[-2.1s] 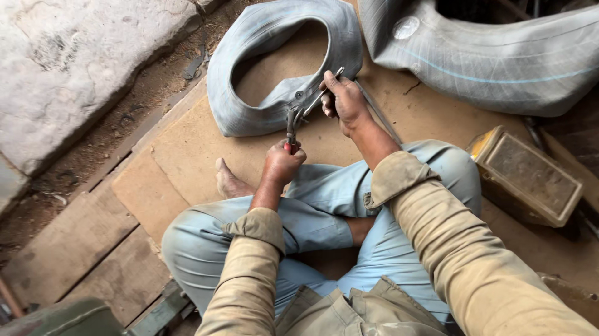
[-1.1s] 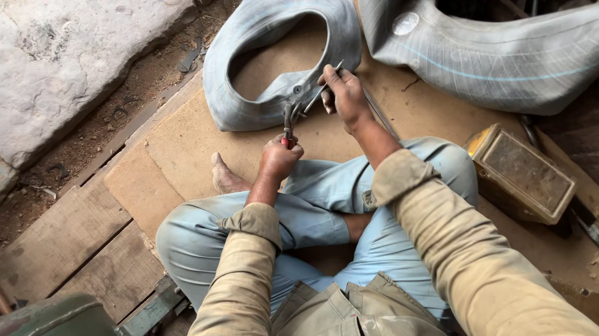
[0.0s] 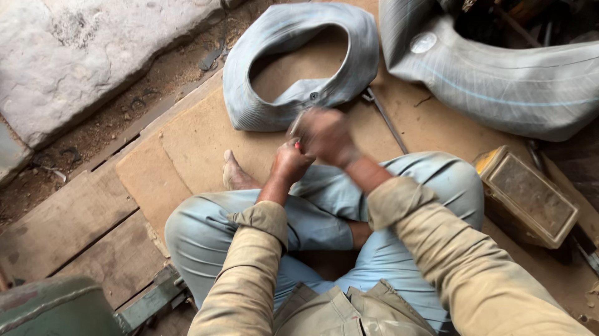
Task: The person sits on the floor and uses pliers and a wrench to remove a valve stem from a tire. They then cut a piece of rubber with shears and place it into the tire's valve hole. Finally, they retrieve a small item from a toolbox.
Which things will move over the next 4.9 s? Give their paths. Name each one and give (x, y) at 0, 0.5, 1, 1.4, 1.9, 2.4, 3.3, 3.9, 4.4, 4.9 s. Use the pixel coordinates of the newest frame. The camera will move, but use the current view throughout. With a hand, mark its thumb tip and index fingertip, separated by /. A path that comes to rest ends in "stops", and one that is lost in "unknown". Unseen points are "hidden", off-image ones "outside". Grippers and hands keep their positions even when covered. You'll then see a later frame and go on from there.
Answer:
red-handled pliers: (296, 136) (300, 132) (300, 133) (290, 124) (297, 134) (299, 133) (295, 129) (293, 117) (293, 124) (295, 125)
small silver wrench: (336, 100) (346, 92) (335, 104) (308, 133) (352, 95) (331, 103) (323, 94) (243, 144) (288, 137) (279, 133)
left hand: (310, 154)/(299, 142) (308, 150)/(304, 147) (308, 151)/(304, 146) (305, 156)/(299, 145) (308, 151)/(303, 149) (307, 151)/(302, 146) (304, 147)/(300, 143) stops
right hand: (298, 134)/(301, 131) (348, 73)/(341, 88) (330, 92)/(327, 106) (291, 151)/(288, 149) (347, 80)/(340, 94) (329, 88)/(325, 104) (338, 76)/(332, 90) (284, 140)/(284, 130) (311, 103)/(310, 110) (307, 104)/(307, 106)

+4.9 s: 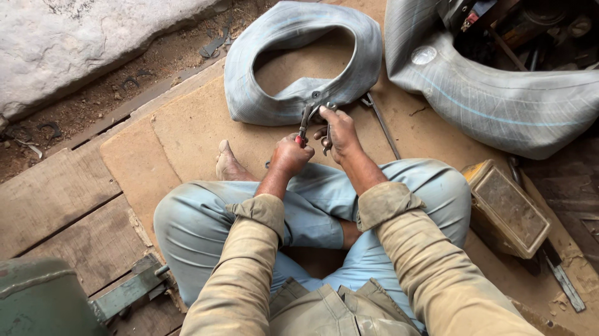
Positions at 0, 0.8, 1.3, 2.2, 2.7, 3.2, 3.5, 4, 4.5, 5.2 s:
red-handled pliers: (302, 130) (300, 129) (303, 120) (300, 120) (303, 124) (310, 131) (288, 127) (243, 126) (236, 136) (236, 136)
small silver wrench: (328, 131) (324, 123) (320, 117) (336, 115) (348, 120) (369, 131) stops
valve stem with round base: (314, 111) (309, 108) (293, 107) (270, 116) (286, 116) (316, 117) (337, 107) (331, 102) (306, 113) (310, 135)
oval metal washer plate: hidden hidden hidden hidden hidden (327, 113) (335, 107) (328, 109) (313, 122) (316, 142)
left hand: (310, 149)/(303, 144) (309, 148)/(301, 144) (312, 141)/(302, 131) (308, 139)/(301, 134) (309, 137)/(303, 134) (312, 148)/(310, 132) (295, 138)/(292, 132) (244, 127)/(246, 120) (302, 113)/(310, 121) (310, 135)/(309, 135)
right hand: (321, 111)/(319, 112) (310, 118)/(311, 114) (315, 106)/(314, 108) (333, 110)/(336, 108) (344, 113)/(347, 107) (326, 116)/(323, 106) (340, 103)/(341, 99) (340, 108)/(337, 104) (324, 120)/(321, 115) (322, 132)/(320, 131)

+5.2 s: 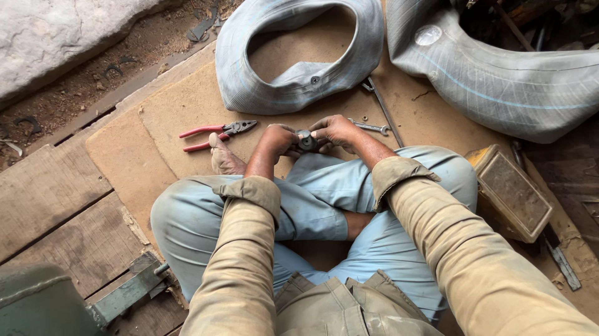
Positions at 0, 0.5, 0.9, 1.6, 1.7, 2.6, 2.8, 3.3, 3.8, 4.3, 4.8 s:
valve stem with round base: (306, 140) (300, 146) (301, 141) (301, 142) (300, 143) (304, 150) (304, 150) (304, 150) (307, 132) (316, 121) (341, 79)
oval metal washer plate: (307, 143) (306, 149) (307, 144) (309, 141) (310, 142) (299, 119) (307, 131) (307, 131) (307, 131) (307, 131) (316, 117)
left hand: (301, 136)/(300, 136) (302, 140)/(298, 138) (299, 137)/(298, 134) (297, 137)/(295, 137) (297, 137)/(294, 136) (290, 118)/(294, 122) (296, 128)/(298, 132) (299, 125)/(293, 129) (304, 152)/(301, 133) (306, 126)/(302, 127) (309, 112)/(311, 118)
right hand: (313, 133)/(311, 132) (311, 137)/(310, 139) (311, 136)/(310, 136) (310, 129)/(314, 124) (308, 127)/(313, 124) (326, 139)/(317, 131) (314, 129)/(312, 125) outside (362, 102)/(359, 101) (338, 124)/(337, 124) (325, 122)/(319, 124)

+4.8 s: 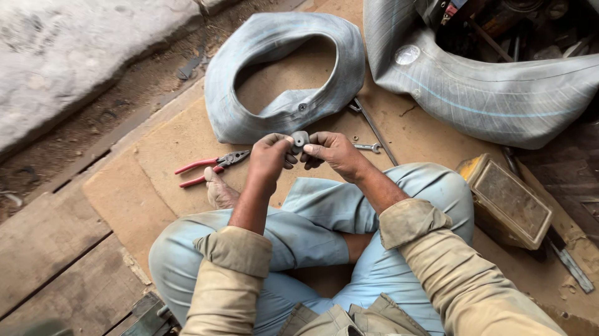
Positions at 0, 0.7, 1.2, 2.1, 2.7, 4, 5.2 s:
valve stem with round base: (299, 141) (264, 115) (273, 124) (255, 126) (260, 130) (259, 129) (281, 171)
left hand: (292, 136)/(294, 142) (289, 132)/(290, 127) (290, 131)/(288, 125) (292, 132)/(293, 123) (291, 134)/(295, 127) (293, 132)/(288, 130) (288, 141)/(292, 142)
right hand: (308, 145)/(304, 146) (307, 135)/(301, 122) (311, 131)/(308, 125) (312, 130)/(303, 132) (309, 130)/(304, 132) (302, 139)/(305, 137) (303, 141)/(302, 140)

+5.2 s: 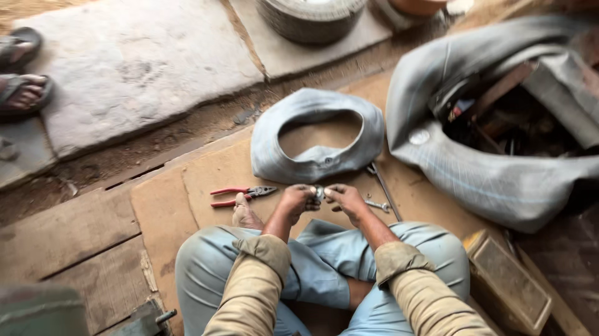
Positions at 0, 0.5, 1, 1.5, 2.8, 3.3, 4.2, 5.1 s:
valve stem with round base: (319, 193) (322, 203) (327, 204) (319, 203) (318, 199) (305, 184) hidden hidden
oval metal washer plate: (319, 194) (322, 205) (327, 205) (318, 204) hidden (307, 183) hidden hidden
large gray inner tube with blue stripe: (487, 185) (487, 185) (487, 185) (487, 185) (487, 185) (487, 185) (487, 185) (497, 173)
left hand: (313, 189)/(316, 191) (322, 195)/(325, 202) (320, 194)/(323, 194) (313, 203)/(315, 202) (316, 196)/(315, 197) (303, 181)/(305, 181) (306, 181)/(305, 187) (317, 188)/(323, 187)
right hand: (326, 191)/(325, 191) (324, 197)/(323, 199) (324, 197)/(323, 197) (322, 203)/(324, 205) (319, 199)/(320, 197) (344, 191)/(338, 187) (387, 120)/(384, 120) (429, 159)/(430, 153)

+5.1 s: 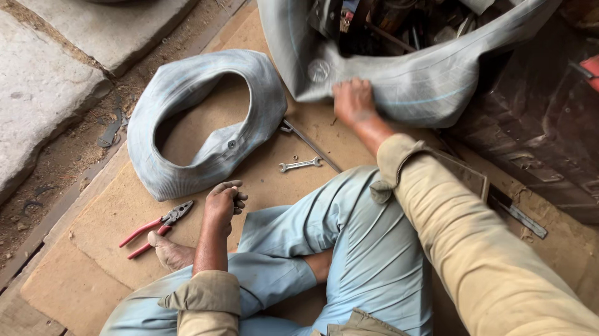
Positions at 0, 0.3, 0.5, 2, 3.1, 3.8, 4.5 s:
large gray inner tube with blue stripe: (407, 86) hidden hidden (376, 125) (374, 87) stops
left hand: (233, 189)/(241, 182) (235, 191)/(242, 184) (235, 192)/(242, 184) (229, 193)/(228, 187) (238, 178)/(238, 170) (227, 179)/(234, 169) (287, 152)/(287, 152)

